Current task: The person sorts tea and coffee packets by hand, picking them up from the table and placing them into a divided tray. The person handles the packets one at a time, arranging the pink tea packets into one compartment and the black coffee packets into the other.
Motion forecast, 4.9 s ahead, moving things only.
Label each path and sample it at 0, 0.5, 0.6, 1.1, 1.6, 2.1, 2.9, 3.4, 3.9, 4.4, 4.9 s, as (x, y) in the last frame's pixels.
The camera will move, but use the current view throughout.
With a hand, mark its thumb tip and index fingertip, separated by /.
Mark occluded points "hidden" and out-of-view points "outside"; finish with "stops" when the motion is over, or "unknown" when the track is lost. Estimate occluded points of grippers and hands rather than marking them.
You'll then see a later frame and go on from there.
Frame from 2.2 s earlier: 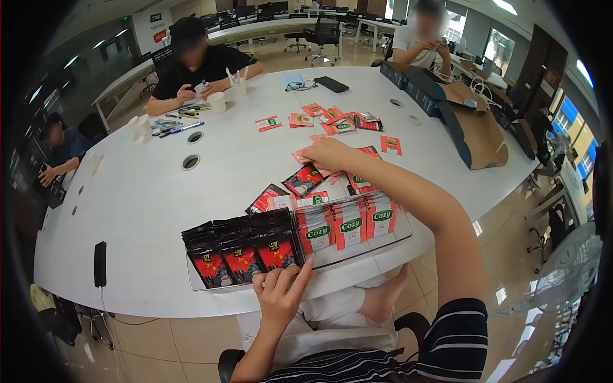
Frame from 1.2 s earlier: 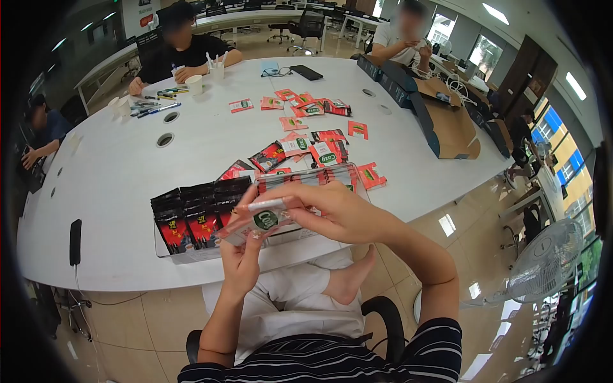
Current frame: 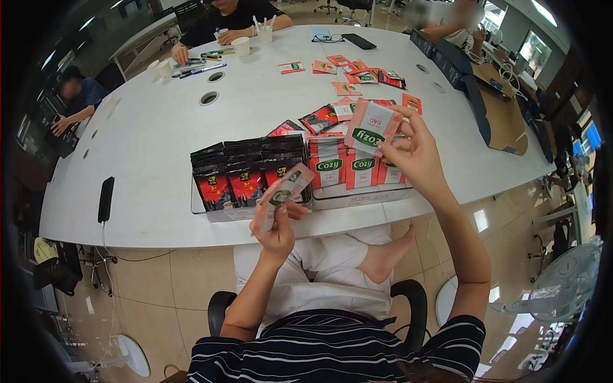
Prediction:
pink Cozy tea packet: (372, 127) (344, 165) (336, 170) (336, 161) (363, 166) (359, 169) (356, 172) stops
pink Cozy tea packet: (298, 177) (292, 179) (293, 178) (296, 181) (298, 181) (300, 180) (311, 172) (366, 159) (377, 177) stops
pink Cozy tea packet: (275, 204) (269, 202) (269, 202) (271, 205) (272, 204) (274, 202) (273, 209) (260, 203) (262, 202) stops
left hand: (281, 203)/(280, 184) (275, 202)/(285, 193) (274, 203)/(285, 193) (278, 206)/(277, 184) (279, 206)/(280, 186) (281, 205)/(282, 187) (280, 212)/(283, 187) (253, 220)/(288, 186) (255, 216)/(293, 199) (256, 215)/(290, 199) (258, 215)/(290, 192)
right hand: (383, 143)/(389, 108) (358, 168)/(346, 143) (346, 174)/(334, 152) (332, 181)/(327, 162) (324, 208)/(327, 186) (334, 210)/(335, 189) (336, 172)/(332, 166) (386, 161)/(384, 155) (386, 180)/(390, 179) (378, 179)/(385, 184) (385, 172)/(390, 161)

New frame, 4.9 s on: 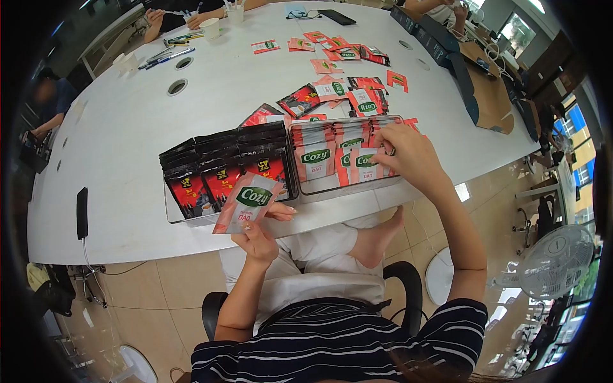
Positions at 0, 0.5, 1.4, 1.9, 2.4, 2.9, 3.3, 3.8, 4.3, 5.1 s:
pink Cozy tea packet: (367, 164) (356, 169) (351, 156) (350, 155) (349, 152) (348, 154) (348, 157) (353, 156) stops
pink Cozy tea packet: (248, 204) (250, 205) (252, 204) (253, 203) (253, 203) (253, 202) (255, 200) (254, 200) (254, 201) (307, 196)
left hand: (242, 222)/(274, 189) (242, 221)/(274, 187) (242, 220)/(272, 190) (245, 218)/(268, 191) (245, 218)/(262, 189) (248, 216)/(257, 183) (249, 216)/(273, 195) (249, 215)/(272, 193) (249, 215)/(274, 194) (291, 216)/(290, 188)
right hand: (377, 158)/(382, 146) (368, 172)/(368, 151) (351, 182)/(347, 175) (343, 195)/(328, 177) (335, 193)/(317, 166) (347, 190)/(334, 170) (354, 193)/(342, 175) (341, 194)/(337, 175) (347, 192)/(341, 176) (333, 189)/(327, 175)

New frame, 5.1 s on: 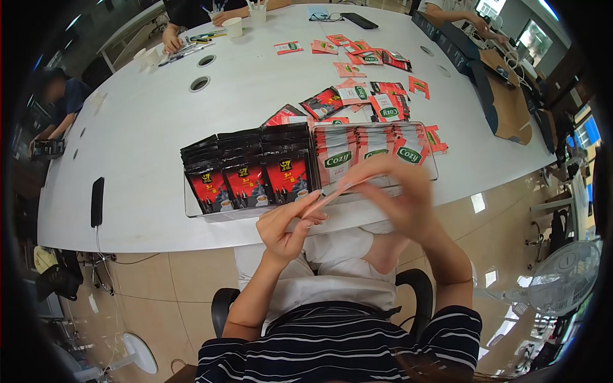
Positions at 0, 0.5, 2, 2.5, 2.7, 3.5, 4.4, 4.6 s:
pink Cozy tea packet: (328, 198) (405, 165) (407, 160) stops
black and red coffee packet: (388, 88) (388, 88) (388, 88) (388, 88) (388, 88) (388, 88) (333, 107) (330, 111)
black and red coffee packet: (322, 103) (322, 103) (322, 103) (322, 103) (322, 103) (322, 103) (322, 103) (312, 116)
left hand: (312, 217)/(312, 190) (157, 303)/(122, 255) unknown
right hand: (354, 193)/(350, 178) (413, 163)/(409, 151) (440, 174)/(425, 155) (440, 146)/(439, 132) (428, 152)/(431, 136) (405, 116)/(401, 95) (344, 108)/(334, 91) (338, 115)/(325, 95)

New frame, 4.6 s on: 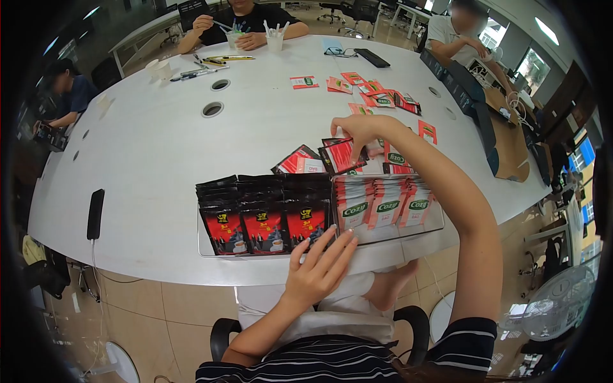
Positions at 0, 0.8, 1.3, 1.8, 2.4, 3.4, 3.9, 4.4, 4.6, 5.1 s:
black and red coffee packet: (345, 155) (291, 148) (313, 132) (367, 88) (315, 152) (303, 196) (283, 196) (265, 214) (265, 217) (266, 221)
black and red coffee packet: (326, 158) (309, 156) (297, 155) (343, 91) (256, 162) (171, 202) (175, 202) (175, 205) stops
black and red coffee packet: (296, 161) (296, 161) (283, 158) (332, 96) (219, 194) (152, 230) (152, 228) (151, 231) stops
left hand: (343, 257)/(351, 240) (339, 259)/(351, 242) (343, 257)/(356, 242) (350, 258)/(356, 243) (263, 202)/(213, 162) (160, 219)/(156, 211) (164, 222)/(159, 215) stops
right hand: (353, 161)/(340, 138) (308, 170)/(303, 156) (321, 161)/(319, 148) (356, 115)/(363, 101) (286, 210)/(288, 184) (330, 190)/(295, 176) (298, 214)/(262, 199) (281, 227)/(258, 194) (275, 235)/(257, 205) (272, 241)/(234, 178)

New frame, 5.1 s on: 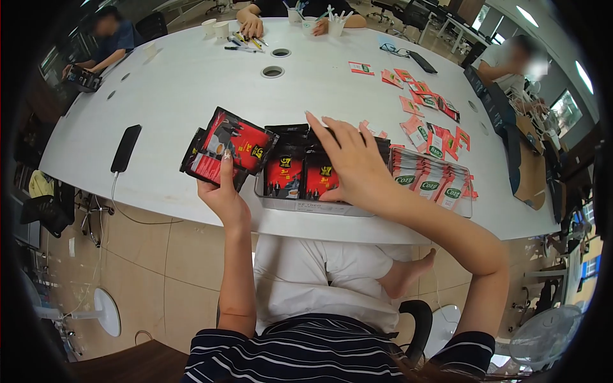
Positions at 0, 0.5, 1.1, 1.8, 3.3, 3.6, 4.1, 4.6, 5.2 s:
black and red coffee packet: (239, 142) (248, 143) (255, 136) (280, 173) hidden (288, 177) stops
black and red coffee packet: (203, 163) (210, 165) (219, 166) (212, 168) (280, 166) (371, 153) (363, 188) (358, 188) (358, 188)
left hand: (224, 155)/(215, 149) (233, 158)/(223, 152) (228, 164)/(224, 159) (202, 173)/(201, 162) (272, 172)/(266, 153) (277, 163)/(254, 132) (297, 184)/(277, 102) (295, 189)/(282, 105) (280, 155)/(264, 110)
right hand: (326, 194)/(314, 122) (323, 195)/(313, 119) (279, 142)/(283, 120) (284, 182)/(265, 118) (292, 158)/(299, 152) (379, 134)/(379, 127) (360, 194)/(353, 130) (358, 198)/(349, 124) (358, 198)/(355, 122)

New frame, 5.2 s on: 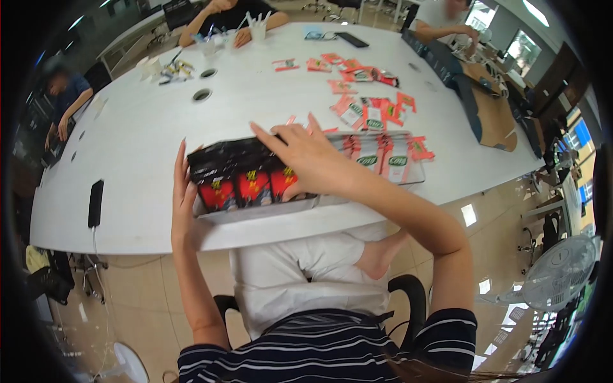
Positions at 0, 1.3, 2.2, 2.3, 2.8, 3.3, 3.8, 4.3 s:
pink Cozy tea packet: hidden (394, 111) (394, 111) (394, 111) (388, 111) (390, 92) (387, 91) (381, 120)
left hand: (196, 178)/(181, 142) (140, 186)/(154, 175) (168, 117)/(173, 114) (172, 122)/(179, 121) (173, 121)/(187, 121) stops
right hand: (288, 195)/(257, 125) (394, 78)/(392, 77) (405, 91)/(404, 78) (395, 98)/(397, 84) (384, 122)/(392, 103) (396, 98)/(394, 93) (394, 94)/(389, 92) (382, 124)/(381, 114)

